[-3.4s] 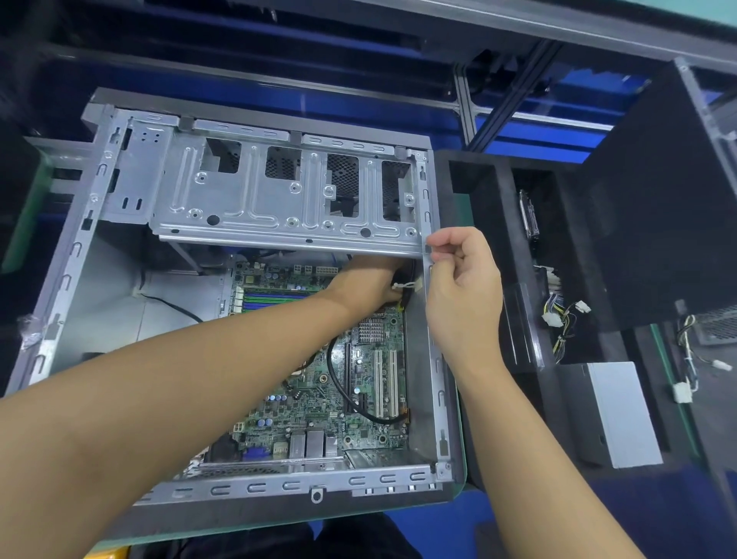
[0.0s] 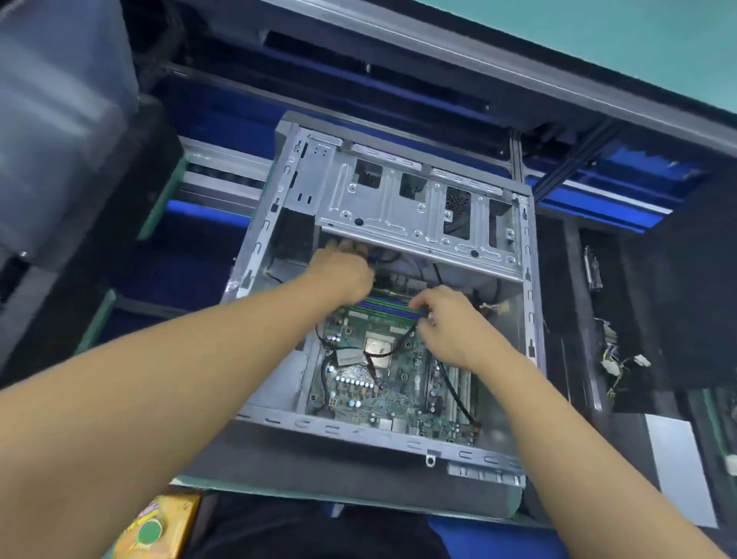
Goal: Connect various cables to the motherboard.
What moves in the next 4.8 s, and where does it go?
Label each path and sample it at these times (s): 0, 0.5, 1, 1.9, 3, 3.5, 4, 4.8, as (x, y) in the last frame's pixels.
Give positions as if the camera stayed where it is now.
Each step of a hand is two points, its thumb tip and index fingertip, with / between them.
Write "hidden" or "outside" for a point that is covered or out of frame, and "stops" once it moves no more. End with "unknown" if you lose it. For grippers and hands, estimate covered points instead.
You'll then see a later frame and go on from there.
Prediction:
black cable with white label: (349, 357) (349, 357) (349, 357) (349, 357) (349, 357) (351, 357) (351, 367) (334, 372)
long thin black cable: (389, 350) (379, 346) (370, 325) (383, 304) (381, 352) (324, 344) (369, 353) (369, 353)
left hand: (370, 266)/(355, 256) (354, 275)/(354, 255) (338, 269)/(338, 278) (382, 314)/(382, 304) (314, 328)/(328, 310) (316, 333)/(322, 330) (333, 373)/(340, 376) (311, 370)/(322, 378)
right hand: (421, 317)/(410, 306) (426, 282)/(426, 295) (422, 275)/(420, 289) (378, 316)/(368, 288) (398, 279)/(397, 272) (370, 374)/(402, 368) (367, 377)/(372, 374) (344, 403)/(344, 400)

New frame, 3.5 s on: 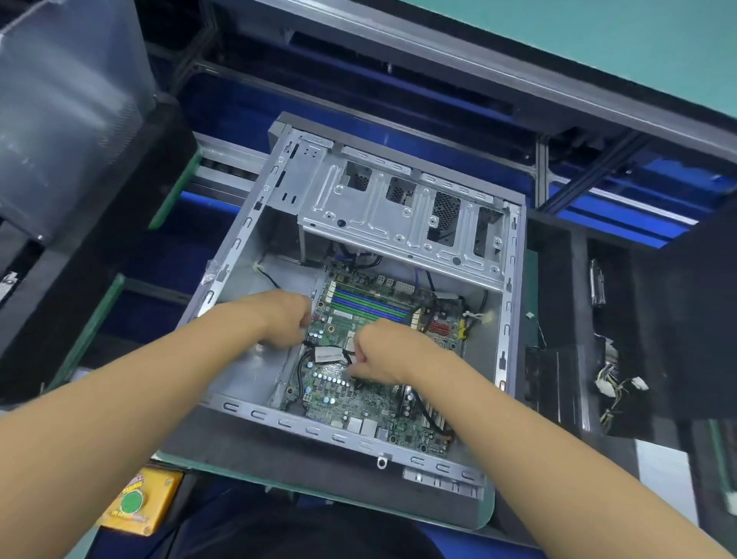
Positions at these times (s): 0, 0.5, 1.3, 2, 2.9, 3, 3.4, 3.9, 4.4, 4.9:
black cable with white label: (329, 355) (326, 364) (311, 368) (310, 376) (308, 379) (307, 377) (314, 374) (325, 362) (327, 354) (322, 349)
long thin black cable: (305, 340) (328, 354) stops
left hand: (297, 329)/(305, 327) (305, 369)/(312, 373) (288, 364)/(296, 373) (290, 369)/(305, 370) (290, 368)/(302, 375) (289, 366)/(301, 375) (298, 370)/(306, 376) (315, 353)/(311, 367) (311, 349)/(306, 362) (310, 347)/(306, 360)
right hand: (346, 373)/(378, 370) (342, 376)/(348, 373) (317, 399)/(319, 396) (317, 404)/(327, 406) (310, 412)/(314, 397) (309, 410)/(313, 399) (320, 409)/(317, 402) (326, 394)/(311, 394) (328, 361)/(300, 371) (322, 368)/(317, 372)

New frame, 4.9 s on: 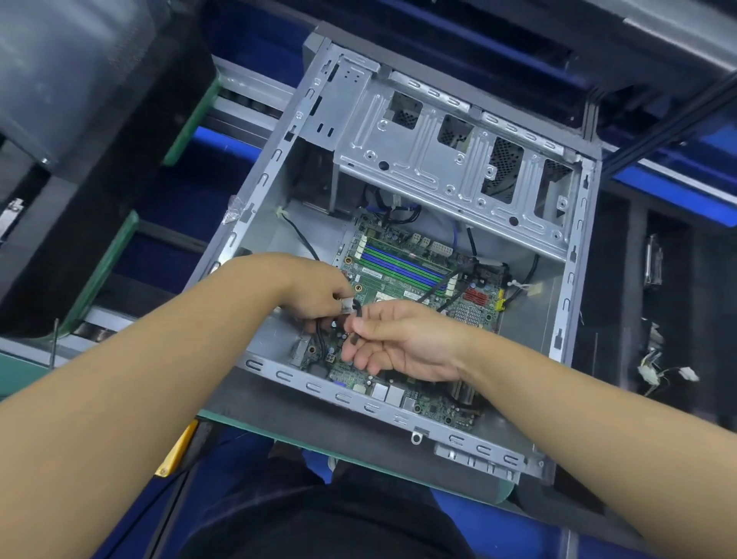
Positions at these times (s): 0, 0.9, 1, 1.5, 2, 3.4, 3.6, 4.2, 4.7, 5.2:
black cable with white label: (350, 309) (340, 325) (344, 321) (340, 343) (345, 339) (341, 343) (343, 342) (334, 346) stops
left hand: (336, 306)/(332, 319) (319, 307)/(319, 322) (323, 313)/(322, 323) (344, 334)/(340, 345) (344, 321)/(341, 336) (338, 333)/(345, 333) (340, 330)/(347, 330) (338, 321)/(328, 330) (335, 318)/(329, 328) (332, 323)/(321, 333)
right hand: (351, 330)/(345, 334) (348, 362)/(346, 359) (355, 360)/(349, 357) (351, 356)/(338, 345) (336, 355)/(331, 340) (333, 371)/(346, 357) (335, 368)/(344, 352) (334, 369)/(334, 345) (334, 369)/(348, 365) (340, 366)/(348, 368)

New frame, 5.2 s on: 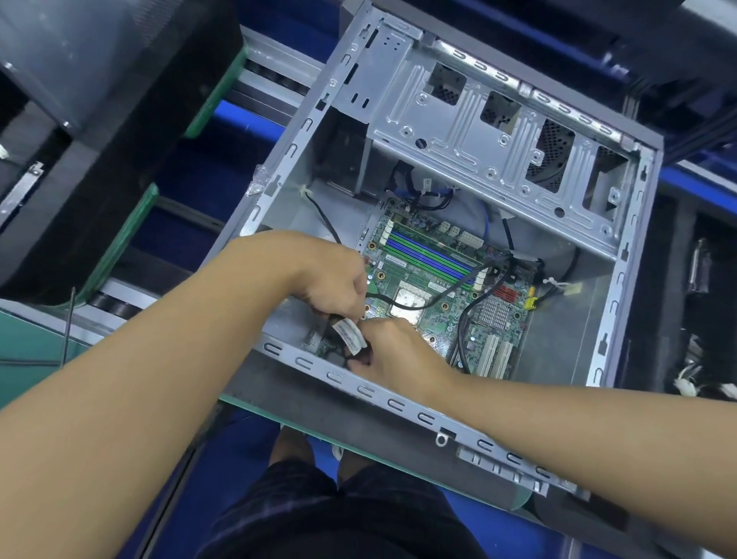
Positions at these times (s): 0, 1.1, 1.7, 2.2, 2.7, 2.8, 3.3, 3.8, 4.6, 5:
left hand: (353, 310)/(342, 320) (356, 316)/(349, 324) (350, 313)/(350, 322) (306, 289)/(307, 299) (387, 235)/(391, 217) (396, 237)/(397, 217) (418, 236)/(419, 231) (506, 272)/(533, 269) (490, 288)/(527, 259) (460, 247)/(494, 259)
right hand: (358, 356)/(367, 358) (355, 355)/(359, 349) (358, 353)/(361, 349) (357, 357)/(362, 350) (373, 354)/(369, 339) (392, 350)/(379, 330) (463, 332)/(474, 305) (580, 309)/(573, 275) (513, 409)/(499, 410) (512, 351)/(490, 325)

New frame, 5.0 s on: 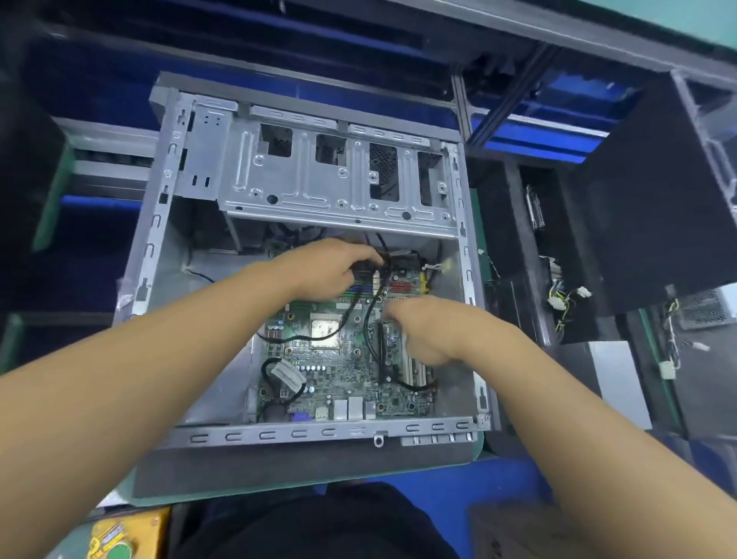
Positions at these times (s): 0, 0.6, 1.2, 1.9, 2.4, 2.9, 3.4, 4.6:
left hand: (347, 267)/(378, 265) (281, 269)/(279, 262) (273, 258)/(259, 258) (266, 256)/(259, 253) (263, 239)/(270, 244) (264, 236)/(277, 231) (258, 247)/(270, 253) (377, 278)/(384, 292)
right hand: (415, 338)/(395, 321) (388, 361)/(414, 363) (381, 368)/(397, 376) (391, 292)/(388, 298) (374, 301)/(349, 256) (375, 297)/(350, 258) (376, 302)/(350, 256) (502, 310)/(478, 290)

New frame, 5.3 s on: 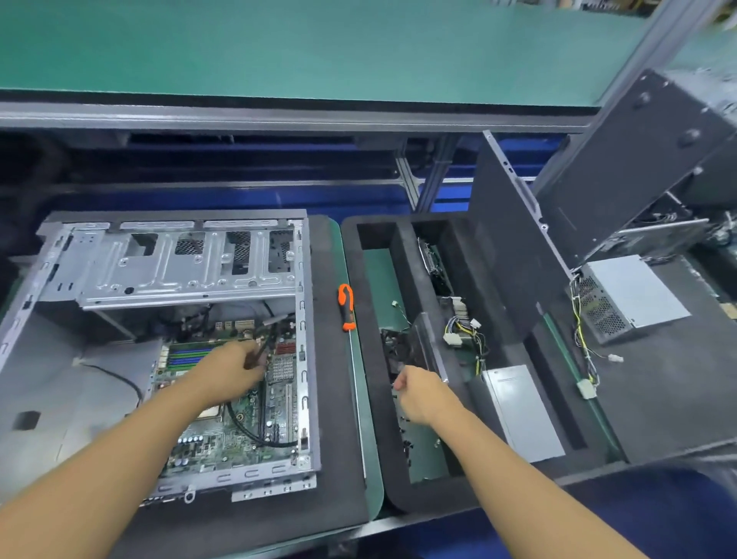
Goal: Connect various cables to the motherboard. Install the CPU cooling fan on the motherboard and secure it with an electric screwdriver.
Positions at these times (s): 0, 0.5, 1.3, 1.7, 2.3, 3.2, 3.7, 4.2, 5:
long thin black cable: (121, 378) (121, 378) (121, 378) (121, 378) (204, 398) (169, 404) (167, 410) (167, 410) (177, 412)
CPU cooling fan with heatsink: (456, 309) (456, 309) (448, 306) (448, 304) (447, 302) (327, 275) (242, 266) (167, 303) (164, 355)
left hand: (261, 368)/(258, 371) (273, 347)/(259, 359) (269, 356)/(261, 367) (273, 356)/(268, 364) (235, 353)/(233, 365) (223, 353)/(225, 361) (216, 292)/(250, 304) (150, 294)/(182, 316) (132, 345)/(147, 356)
right hand: (411, 391)/(397, 387) (435, 364)/(439, 359) (463, 319)/(463, 302) (442, 314)/(450, 295) (441, 311)/(451, 300) (349, 264)/(337, 250) (271, 252)/(257, 230) (163, 323)/(198, 275) (164, 390)/(198, 329)

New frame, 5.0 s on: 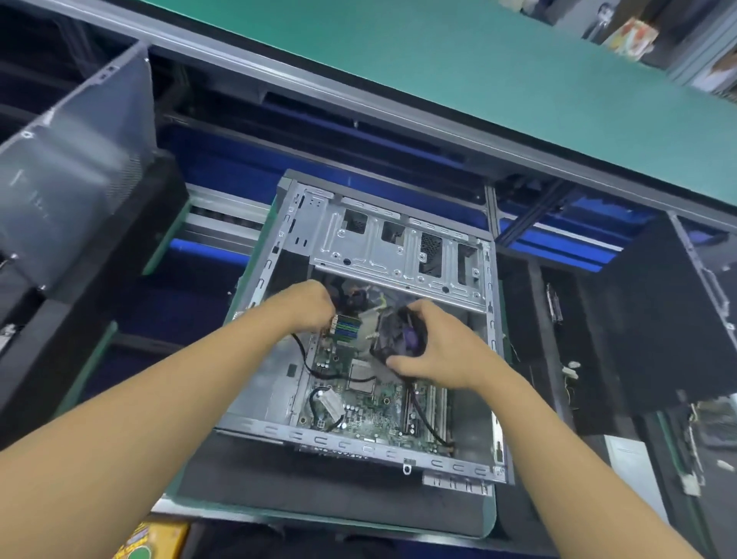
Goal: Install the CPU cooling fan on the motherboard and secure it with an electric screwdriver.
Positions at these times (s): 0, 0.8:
long thin black cable: (328, 376) (327, 309)
CPU cooling fan with heatsink: (391, 334) (415, 319)
left hand: (328, 309)/(330, 320) (285, 310)/(296, 300)
right hand: (386, 365)/(401, 316) (418, 329)/(428, 292)

